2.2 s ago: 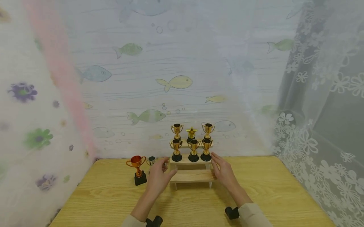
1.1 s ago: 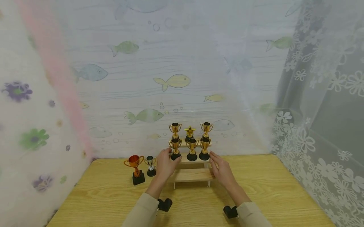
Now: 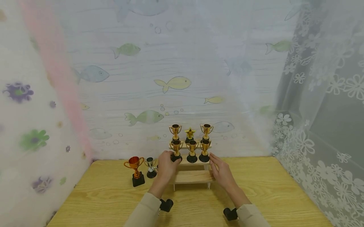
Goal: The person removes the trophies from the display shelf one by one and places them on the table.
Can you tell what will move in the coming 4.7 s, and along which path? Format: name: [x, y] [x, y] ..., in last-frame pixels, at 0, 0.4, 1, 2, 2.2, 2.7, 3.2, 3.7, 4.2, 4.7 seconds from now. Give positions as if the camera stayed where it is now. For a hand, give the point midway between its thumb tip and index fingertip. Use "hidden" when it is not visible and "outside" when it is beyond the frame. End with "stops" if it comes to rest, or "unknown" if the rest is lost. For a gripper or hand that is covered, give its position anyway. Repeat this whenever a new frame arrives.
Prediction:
small gold cup trophy with black base: [176, 151] [177, 152] [178, 156] [173, 164] [171, 166] [165, 169] [158, 172] [151, 176] [148, 180] [148, 181]
left hand: [178, 157] [179, 159] [179, 164] [174, 171] [172, 172] [167, 175] [159, 178] [152, 182] [150, 187] [150, 188]

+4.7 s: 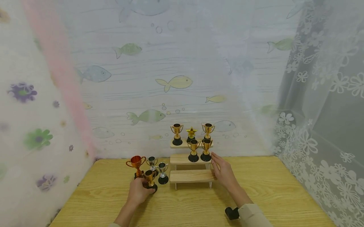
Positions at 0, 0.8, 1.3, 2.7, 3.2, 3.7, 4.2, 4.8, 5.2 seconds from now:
left hand: [151, 187] [151, 188] [150, 186] [161, 167] [177, 165] [185, 158] [190, 153] [192, 155] [193, 156]

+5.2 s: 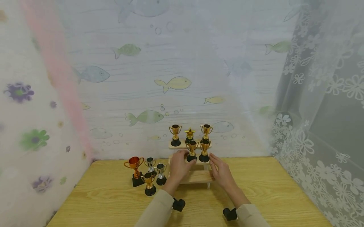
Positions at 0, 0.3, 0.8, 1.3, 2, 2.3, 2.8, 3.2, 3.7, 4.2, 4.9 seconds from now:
small gold cup trophy with black base: [192, 151] [191, 151] [191, 151] [188, 152] [186, 154] [185, 155] [183, 158] [181, 162] [178, 167] [175, 173] [169, 178]
left hand: [192, 157] [191, 157] [191, 157] [188, 158] [186, 162] [185, 164] [183, 165] [181, 169] [178, 174] [176, 180] [170, 187]

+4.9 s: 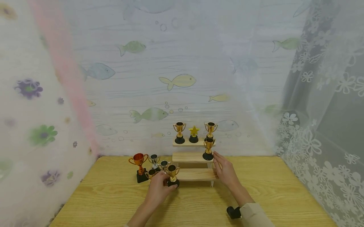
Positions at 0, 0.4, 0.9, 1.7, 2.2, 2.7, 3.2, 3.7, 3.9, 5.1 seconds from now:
small gold cup trophy with black base: [172, 175] [169, 180] [168, 185] [165, 188] stops
left hand: [174, 184] [171, 189] [167, 192] [165, 195] [161, 190] [161, 182] [170, 175] [188, 168] [194, 165] [205, 153]

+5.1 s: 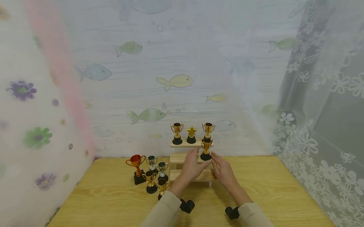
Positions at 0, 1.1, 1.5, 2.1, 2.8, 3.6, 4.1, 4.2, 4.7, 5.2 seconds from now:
small gold cup trophy with black base: [206, 149] [206, 149] [206, 149] [204, 149] [201, 154] [195, 167] [195, 173] [194, 175] [192, 182] [187, 191]
left hand: [203, 153] [204, 154] [205, 154] [204, 156] [201, 160] [196, 174] [194, 181] [194, 183] [192, 191] [187, 199]

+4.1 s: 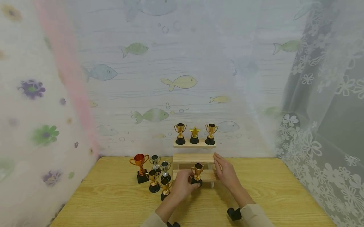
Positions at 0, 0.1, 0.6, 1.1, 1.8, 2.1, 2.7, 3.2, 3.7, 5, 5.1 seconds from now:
small gold cup trophy with black base: [197, 173] [197, 175] [194, 182] [189, 191] [185, 197] stops
left hand: [197, 181] [197, 183] [194, 191] [190, 199] [186, 204] [186, 204] [181, 199] [182, 187] [183, 164] [177, 137] [178, 138]

